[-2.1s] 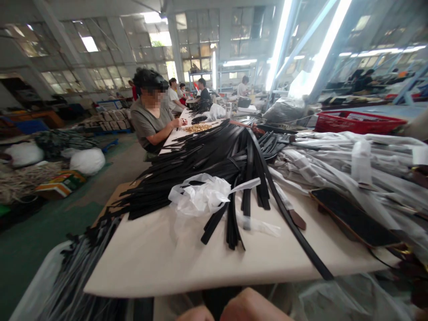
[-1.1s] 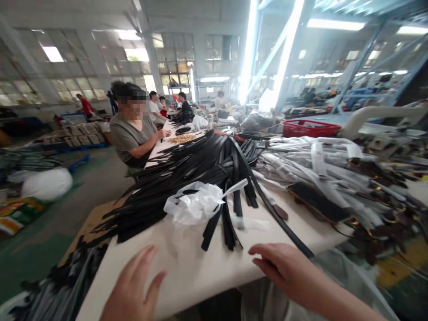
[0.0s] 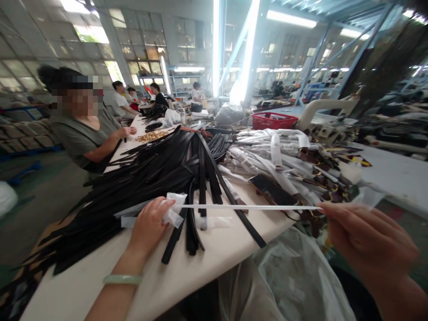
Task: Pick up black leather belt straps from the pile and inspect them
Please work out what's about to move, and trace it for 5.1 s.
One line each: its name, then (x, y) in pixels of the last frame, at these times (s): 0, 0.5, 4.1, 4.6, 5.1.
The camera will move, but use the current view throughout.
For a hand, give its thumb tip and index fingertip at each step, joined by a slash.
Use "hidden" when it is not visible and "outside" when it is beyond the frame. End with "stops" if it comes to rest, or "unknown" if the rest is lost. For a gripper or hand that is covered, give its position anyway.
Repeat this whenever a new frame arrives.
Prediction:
clear plastic sleeve: (247, 207) (265, 250) (215, 254) (231, 275) (224, 293)
right hand: (327, 212)/(321, 209) (303, 261)/(288, 250) (231, 222)/(231, 228) (245, 249)/(235, 259) (229, 276)/(222, 272)

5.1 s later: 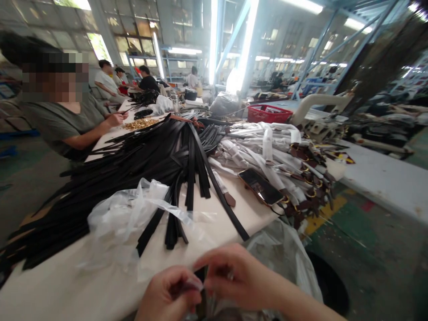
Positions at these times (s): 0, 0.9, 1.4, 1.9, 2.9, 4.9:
long black leather strap: (215, 185) (203, 205) (193, 204) (187, 209) (175, 217) hidden
clear plastic sleeve: (201, 290) (176, 302) outside outside outside hidden
left hand: (199, 288)/(198, 289) (180, 302)/(171, 315) (179, 320)/outside (175, 301)/outside (149, 312)/outside unknown
right hand: (207, 274)/(201, 269) (193, 283)/(194, 279) (180, 292)/(182, 297) (176, 260)/(168, 274) (139, 305)/(130, 306) unknown

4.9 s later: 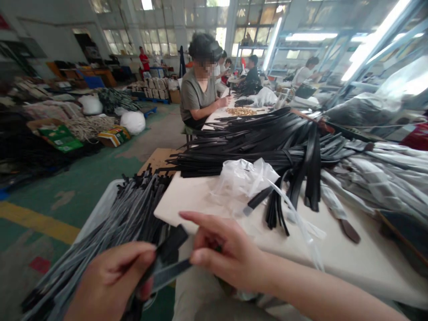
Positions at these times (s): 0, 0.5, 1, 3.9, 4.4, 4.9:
black leather strap: hidden hidden (301, 166) (301, 166) (301, 164) (339, 160)

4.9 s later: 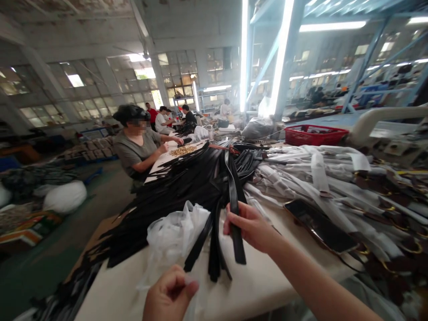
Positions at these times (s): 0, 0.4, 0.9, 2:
black leather strap: (233, 192) (226, 194) (212, 194) (229, 209)
clear plastic sleeve: (200, 298) (196, 298) (185, 301) (202, 292)
right hand: (225, 213)/(229, 216) (201, 237)/(208, 231) (186, 245)/(192, 243) (206, 252)/(219, 270)

